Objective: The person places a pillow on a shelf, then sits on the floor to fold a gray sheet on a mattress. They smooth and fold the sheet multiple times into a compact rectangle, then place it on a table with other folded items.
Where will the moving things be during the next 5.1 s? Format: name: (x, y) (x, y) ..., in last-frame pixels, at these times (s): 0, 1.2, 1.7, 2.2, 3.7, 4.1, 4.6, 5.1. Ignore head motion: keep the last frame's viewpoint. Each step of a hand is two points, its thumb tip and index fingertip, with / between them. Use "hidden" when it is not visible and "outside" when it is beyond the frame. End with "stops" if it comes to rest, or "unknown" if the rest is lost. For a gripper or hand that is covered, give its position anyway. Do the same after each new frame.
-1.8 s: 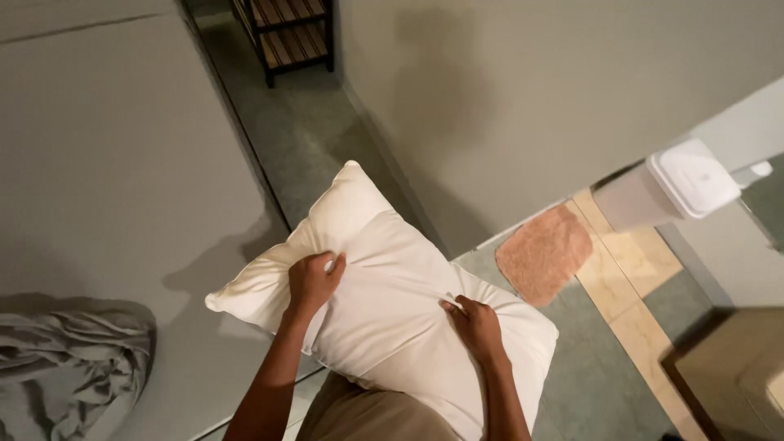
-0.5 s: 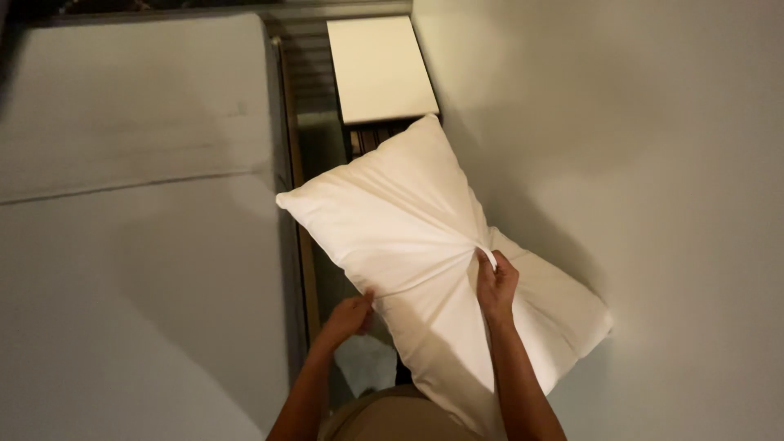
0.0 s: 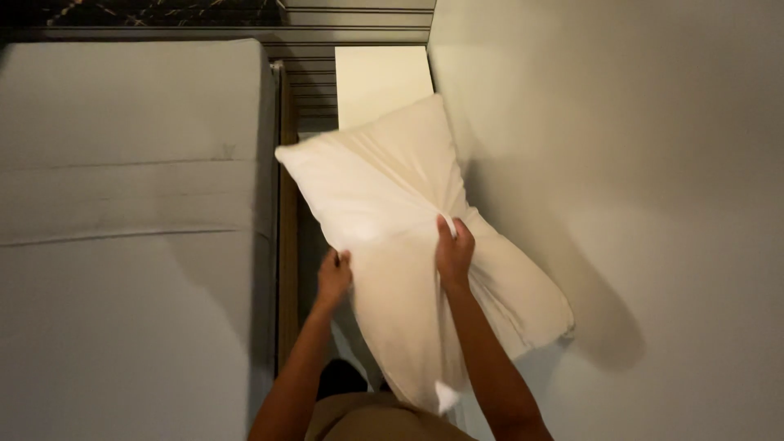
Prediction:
white pillow: (410, 245) (391, 119) (396, 41) stops
left hand: (346, 251)/(344, 253) (333, 117)/(337, 122) (374, 159)/(362, 138) (364, 160)/(349, 141) (418, 425)/outside outside outside outside
right hand: (439, 219)/(442, 237) (431, 106)/(436, 113) (390, 137)/(400, 125) (371, 149)/(366, 131) (397, 397)/(371, 407) outside outside outside

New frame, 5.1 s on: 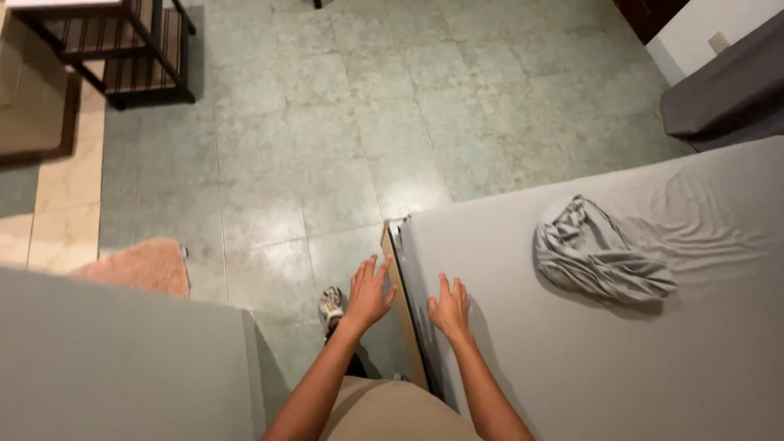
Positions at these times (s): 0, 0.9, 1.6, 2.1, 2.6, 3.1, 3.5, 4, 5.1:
gray pillowcase-sized sheet: (597, 255) (597, 255) (597, 255) (597, 255) (597, 255) (608, 228) (598, 239) (590, 224) (578, 237)
left hand: (395, 289)/(390, 257) (391, 143)/(396, 119) (488, 102)/(504, 88) (554, 118)/(578, 111) (612, 147)/(639, 152) (577, 174)/(600, 187) (559, 223)/(570, 234) (556, 258)/(555, 261) (579, 261)/(583, 269)
right hand: (432, 299)/(442, 275) (429, 180)/(446, 169) (509, 143)/(529, 144) (541, 188)/(556, 202) (576, 208)/(582, 230) (524, 248)/(515, 263) (514, 260)/(503, 278) (506, 216)/(495, 223) (523, 229)/(510, 223)

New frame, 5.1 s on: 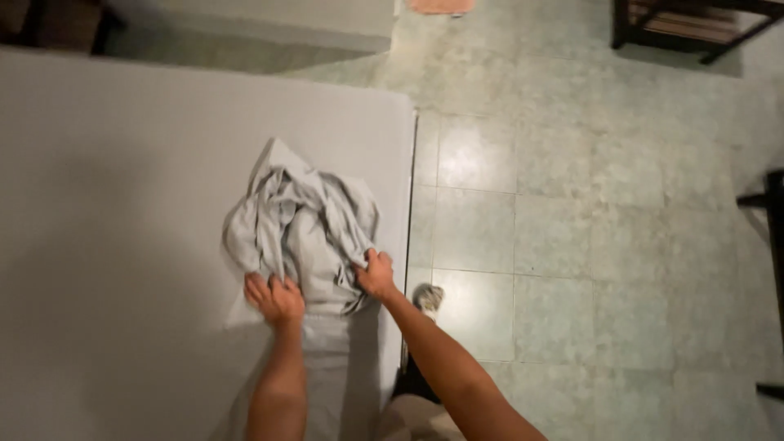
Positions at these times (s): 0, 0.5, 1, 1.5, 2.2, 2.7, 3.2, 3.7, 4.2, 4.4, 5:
gray pillowcase-sized sheet: (303, 229) (310, 235) (309, 226) (322, 248) (333, 269) (333, 283) (322, 306) (296, 327) (321, 296) (319, 301) (314, 302)
left hand: (283, 272)/(274, 276) (289, 276)/(283, 285) (290, 271)/(283, 276) (280, 278)/(274, 282) (259, 305)/(234, 287) (288, 283)/(280, 257) (225, 281)/(225, 271) (174, 292)/(171, 290) (247, 318)/(244, 303) (209, 308)/(202, 302) (219, 306)/(206, 291)
right hand: (353, 267)/(366, 259) (352, 270)/(370, 256) (358, 263)/(376, 259) (401, 301)/(401, 292) (439, 317)/(446, 306) (434, 326)/(439, 320) (429, 340)/(437, 335) (411, 344)/(439, 332) (397, 355)/(421, 335) (417, 363)/(435, 351) (410, 333)/(414, 323)

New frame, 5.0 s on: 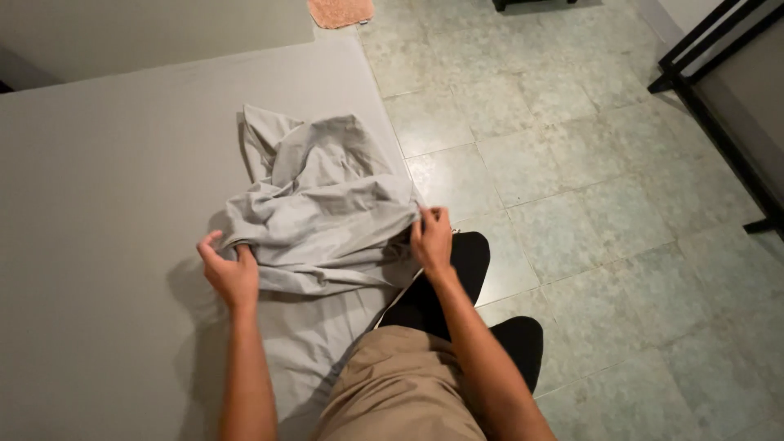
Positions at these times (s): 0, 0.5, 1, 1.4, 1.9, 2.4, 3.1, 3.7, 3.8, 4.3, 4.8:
gray pillowcase-sized sheet: (321, 206) (302, 74) (301, 138) (307, 125) (311, 129) (307, 125) (306, 121) (310, 130) (313, 131) (320, 141) (325, 151)
left hand: (234, 245)/(216, 234) (21, 185)/outside (259, 253)/(242, 242) (274, 230)/(255, 223) (290, 237)/(264, 226) (280, 234)/(261, 223) (260, 244)/(243, 239) (275, 258)/(256, 250) (275, 263)/(258, 257) (217, 271)/(208, 267) (219, 286)/(211, 262)
right hand: (418, 219)/(417, 210) (502, 102)/(532, 66) (415, 195)/(406, 180) (404, 196)/(404, 181) (403, 202)/(404, 186) (401, 196)/(403, 182) (430, 197)/(433, 186) (450, 217)/(448, 206) (451, 215)/(449, 205) (461, 222)/(456, 205) (480, 221)/(474, 197)

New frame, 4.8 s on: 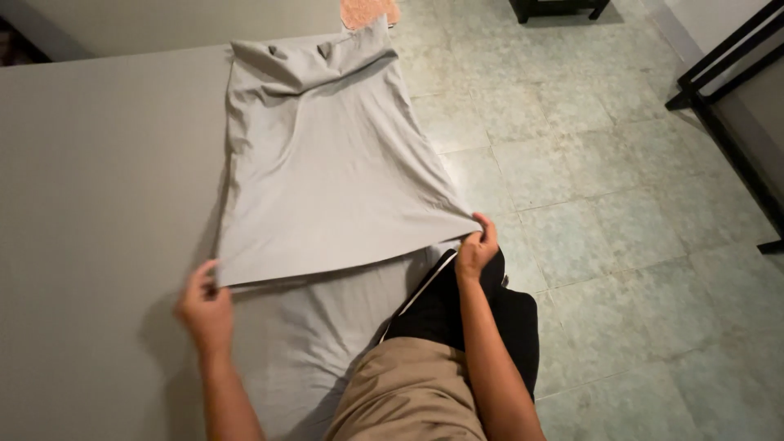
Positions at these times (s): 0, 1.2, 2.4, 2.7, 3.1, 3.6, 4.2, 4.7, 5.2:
gray pillowcase-sized sheet: (331, 159) (325, 127) (322, 153) (268, 46) (287, 98) (315, 174) (324, 232) (325, 233) (332, 222)
left hand: (220, 286)/(213, 262) (218, 255)/(220, 239) (203, 167)/(208, 171) (4, 89)/outside (95, 190)/(90, 151) (177, 277)/(191, 258) (139, 370)/(142, 369) (156, 367)/(180, 334) (216, 265)/(222, 269)
right hand: (480, 236)/(475, 212) (456, 210)/(446, 205) (462, 145)/(464, 151) (513, 53)/(511, 2) (488, 129)/(473, 95) (496, 188)/(481, 176) (596, 221)/(569, 207) (576, 202)/(524, 201) (469, 184)/(467, 208)

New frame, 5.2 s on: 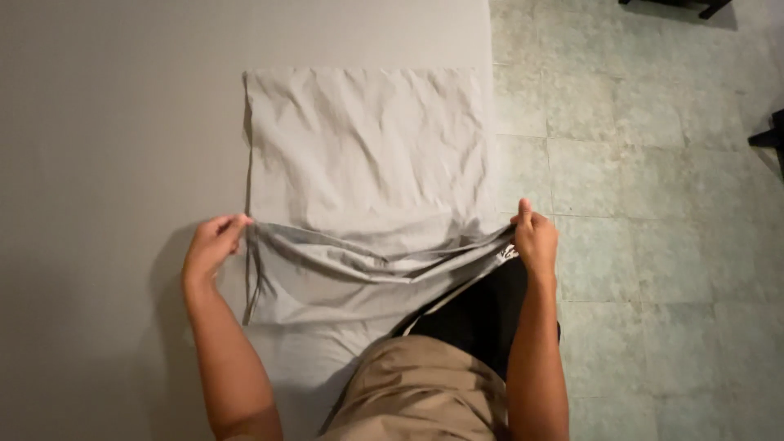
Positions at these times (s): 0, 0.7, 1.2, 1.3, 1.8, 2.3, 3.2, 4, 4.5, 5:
gray pillowcase-sized sheet: (370, 202) (371, 227) (371, 229) (370, 226) (373, 214) (370, 214) (353, 205) (359, 210) stops
left hand: (242, 217)/(246, 221) (258, 111)/(239, 120) (235, 107)/(230, 114) (238, 104)/(233, 113) (246, 100)/(238, 106) (244, 96)/(237, 102) (415, 128)/(412, 107) (293, 139)/(276, 119) (296, 137)/(278, 115) (290, 133)/(274, 111)
right hand: (524, 200)/(512, 222) (466, 118)/(477, 116) (471, 103)/(475, 110) (472, 102)/(475, 111) (385, 111)/(389, 91) (427, 116)/(448, 93) (424, 115)/(450, 96) (427, 116)/(451, 97) (362, 142)/(368, 115) (397, 166)/(409, 140)

